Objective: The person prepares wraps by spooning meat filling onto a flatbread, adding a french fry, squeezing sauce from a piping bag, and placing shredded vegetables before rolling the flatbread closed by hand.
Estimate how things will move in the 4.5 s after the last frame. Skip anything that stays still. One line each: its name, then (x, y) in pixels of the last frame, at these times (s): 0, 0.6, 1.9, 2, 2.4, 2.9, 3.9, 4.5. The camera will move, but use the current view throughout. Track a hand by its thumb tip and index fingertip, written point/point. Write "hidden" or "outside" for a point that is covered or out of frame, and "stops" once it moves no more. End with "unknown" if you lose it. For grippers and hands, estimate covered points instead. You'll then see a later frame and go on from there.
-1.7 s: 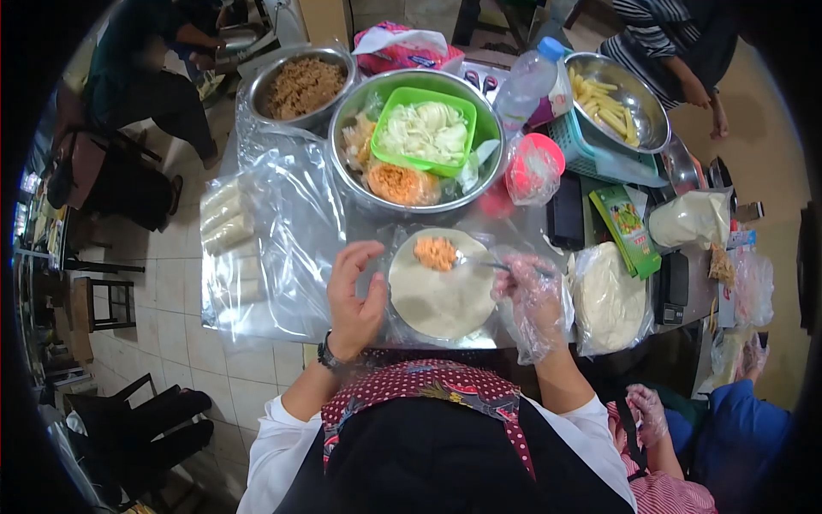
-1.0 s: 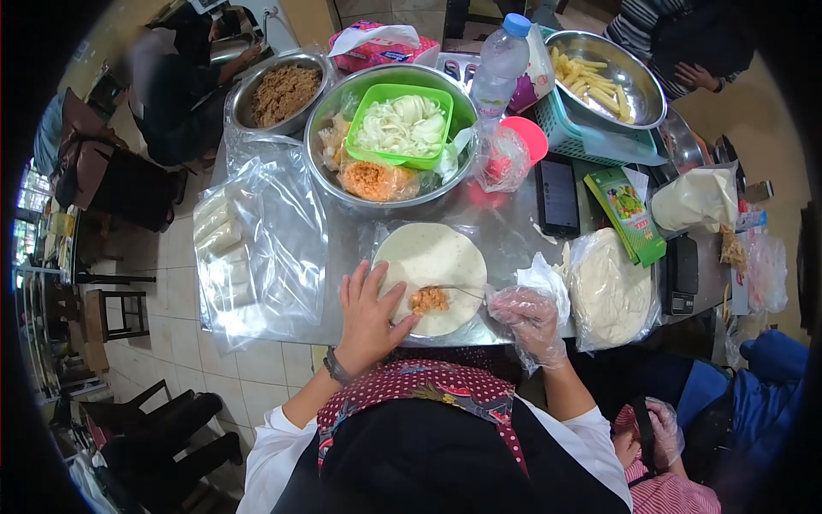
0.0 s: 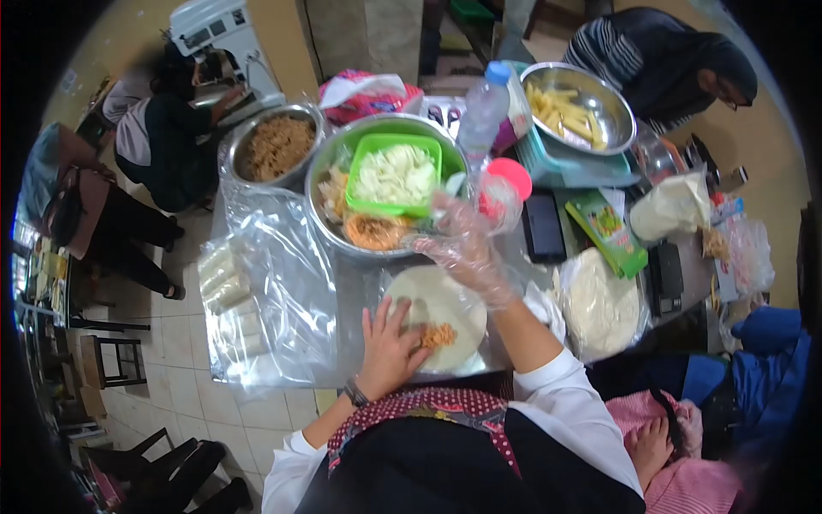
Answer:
metal spoon: (411, 235) (433, 247) (433, 247) (433, 247) (433, 247) (433, 247) (433, 247) hidden
left hand: (428, 354)/(422, 328) (424, 350)/(421, 326) (395, 336)/(390, 315) (392, 335)/(385, 314) (393, 330)/(382, 306) (398, 326)/(383, 306) (395, 330)/(383, 310) (392, 332)/(385, 312)
right hand: (430, 253)/(430, 219) (434, 350)/(431, 321) (593, 80)/(594, 82) (588, 97)/(589, 99) (553, 119)/(549, 114) (573, 139)/(570, 128) (554, 99)/(553, 101) (550, 111)/(550, 115)

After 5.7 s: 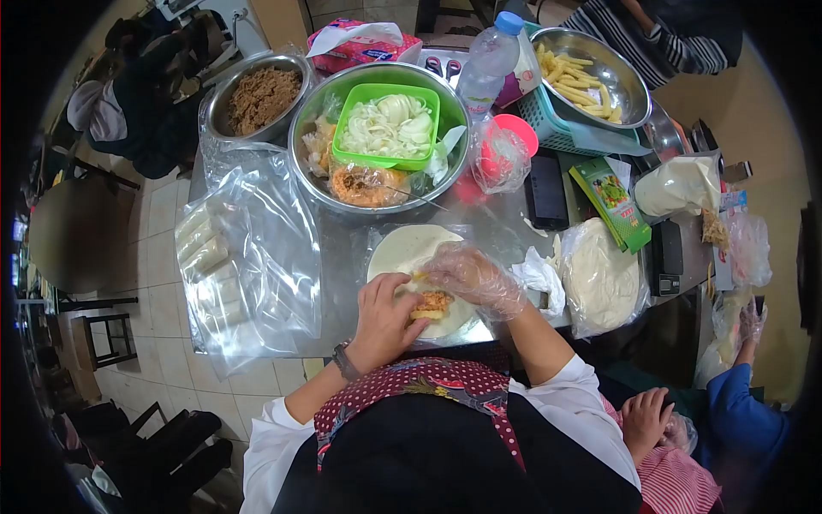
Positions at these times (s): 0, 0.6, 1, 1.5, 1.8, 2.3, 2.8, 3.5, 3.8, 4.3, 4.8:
clear piping bag of white sauce: (501, 157) (501, 157) (501, 157) (581, 77) (532, 28) (425, 32) (598, 26) (568, 194) (589, 192) (573, 184) (533, 154)
left hand: (424, 323)/(421, 302) (426, 311)/(410, 248) (430, 322)/(426, 262) (470, 128)/(473, 98) (570, 1)/outside outside (545, 16)/(572, 83) (551, 184)/(530, 212) (558, 185)/(514, 219) (545, 172)/(524, 196) (563, 138)/(587, 118)
right hand: (433, 278)/(429, 272) (437, 307)/(418, 278) (550, 249)/(535, 207) (575, 67)/(564, 62) (526, 38)/(524, 14) (463, 135)/(416, 149) (454, 225)/(459, 198) (454, 281)/(455, 252) (446, 285)/(444, 259) (429, 298)/(426, 276) (429, 275)/(426, 251)

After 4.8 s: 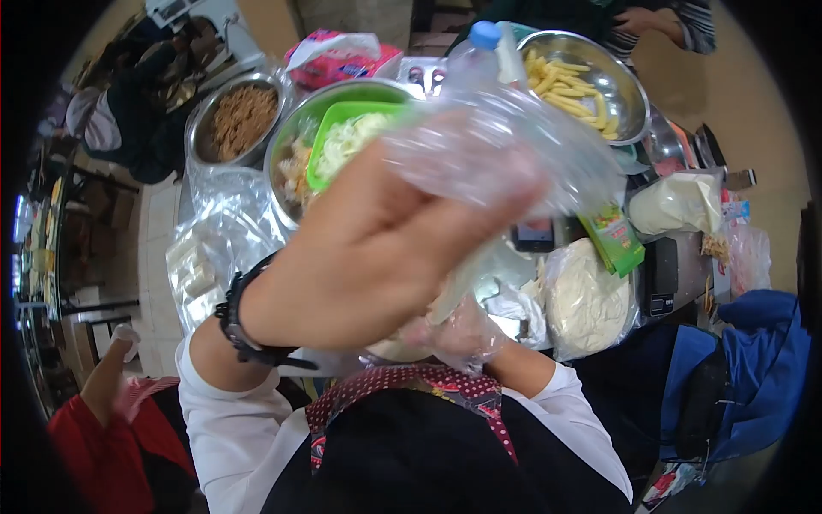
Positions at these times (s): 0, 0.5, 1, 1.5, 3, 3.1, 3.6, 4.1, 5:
metal spoon: (373, 244) (373, 244) (400, 227) stops
clear piping bag of white sauce: (495, 206) (599, 75) (469, 128) stops
pinch of sliced white onion: hidden hidden hidden hidden (406, 294) (406, 306) (415, 322) stops
left hand: (494, 238)/(541, 193) (406, 160)/(422, 102) (393, 224)/(387, 208) (382, 125)/(388, 122) (413, 310)/(407, 312) (406, 326)/(404, 319) (417, 343)/(414, 341) (401, 337)/(400, 332) (399, 331)/(409, 317)
right hand: (395, 314)/(395, 288) (541, 103)/(539, 111) (514, 171)/(541, 116) (614, 286)/(624, 259) (420, 320)/(417, 315) (415, 332)/(421, 319) (426, 332)/(423, 337) (425, 313)/(424, 306) (420, 313)/(408, 271)

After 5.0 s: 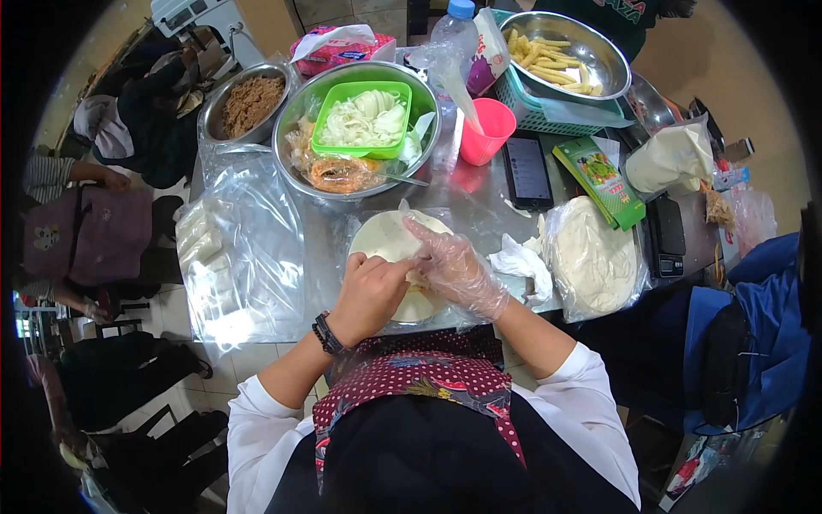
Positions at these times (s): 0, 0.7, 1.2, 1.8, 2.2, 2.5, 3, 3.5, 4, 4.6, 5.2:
round flatbread: (402, 265) (402, 265) (402, 265) (402, 265) (404, 261) (401, 257) (396, 251) (398, 251) (401, 255) (403, 248) (402, 241)
left hand: (401, 285)/(411, 269) (399, 321)/(397, 312) (405, 322)/(399, 323) (381, 320)/(380, 314) (382, 318)/(386, 309) (380, 303)/(384, 288) (382, 295)/(380, 290) (382, 285)/(379, 285) (383, 293)/(382, 290) (383, 272)/(384, 268) (383, 235)/(382, 236)
right hand: (422, 265)/(407, 220) (473, 262)/(466, 239) (447, 314)/(445, 304) (446, 315)/(442, 306) (443, 323)/(438, 308) (442, 305)/(439, 295) (429, 299)/(427, 276) (435, 311)/(419, 307) (416, 339)/(397, 320) (438, 286)/(438, 279) (402, 265)/(404, 241)

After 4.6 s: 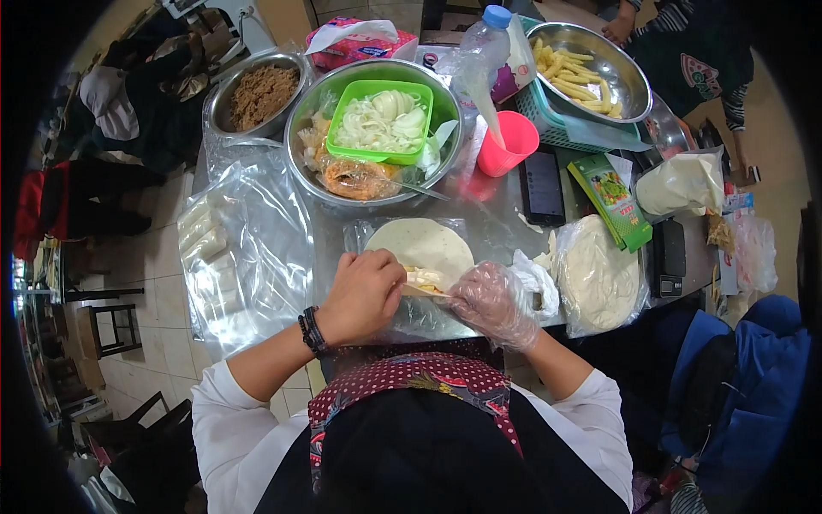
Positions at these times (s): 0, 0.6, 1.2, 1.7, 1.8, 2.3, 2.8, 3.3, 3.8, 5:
left hand: (399, 285)/(400, 280) (397, 244)/(395, 243) (382, 245)/(389, 244) (391, 239)/(391, 242) (390, 238)/(392, 241) (386, 243)/(392, 240) (410, 299)/(412, 283) (425, 301)/(430, 276) (422, 293)/(427, 273) (432, 298)/(441, 280)
right hand: (452, 300)/(453, 293) (417, 277)/(420, 253) (398, 297)/(402, 271) (407, 305)/(408, 274) (402, 301)/(407, 272) (397, 304)/(397, 276) (432, 302)/(434, 276) (467, 295)/(484, 274) (444, 337)/(429, 320) (461, 284)/(462, 289)

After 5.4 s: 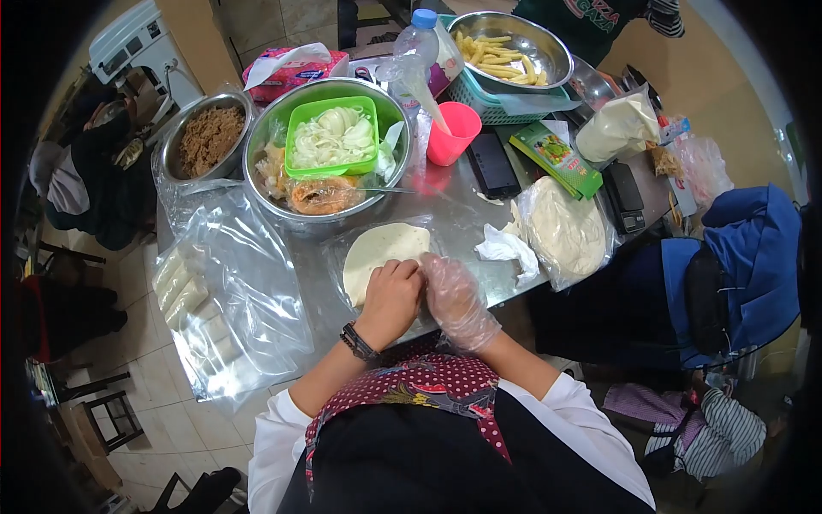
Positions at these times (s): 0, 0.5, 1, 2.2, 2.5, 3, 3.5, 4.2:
round flatbread: (388, 261) (385, 261) (386, 262) (387, 255) (386, 251) (393, 252) (391, 247) (386, 233)
left hand: (416, 287)/(423, 268) (414, 288)/(418, 262) (370, 308)/(372, 308) (389, 286)/(388, 270) (385, 281)/(382, 256) (384, 276)/(381, 259) (380, 282)/(378, 254) (377, 247)/(375, 227)
right hand: (430, 278)/(425, 257) (430, 309)/(426, 268) (404, 324)/(384, 277) (403, 275)/(390, 263) (405, 269)/(393, 264) (417, 260)/(408, 248) (421, 268)/(410, 245) (410, 244)/(394, 225)

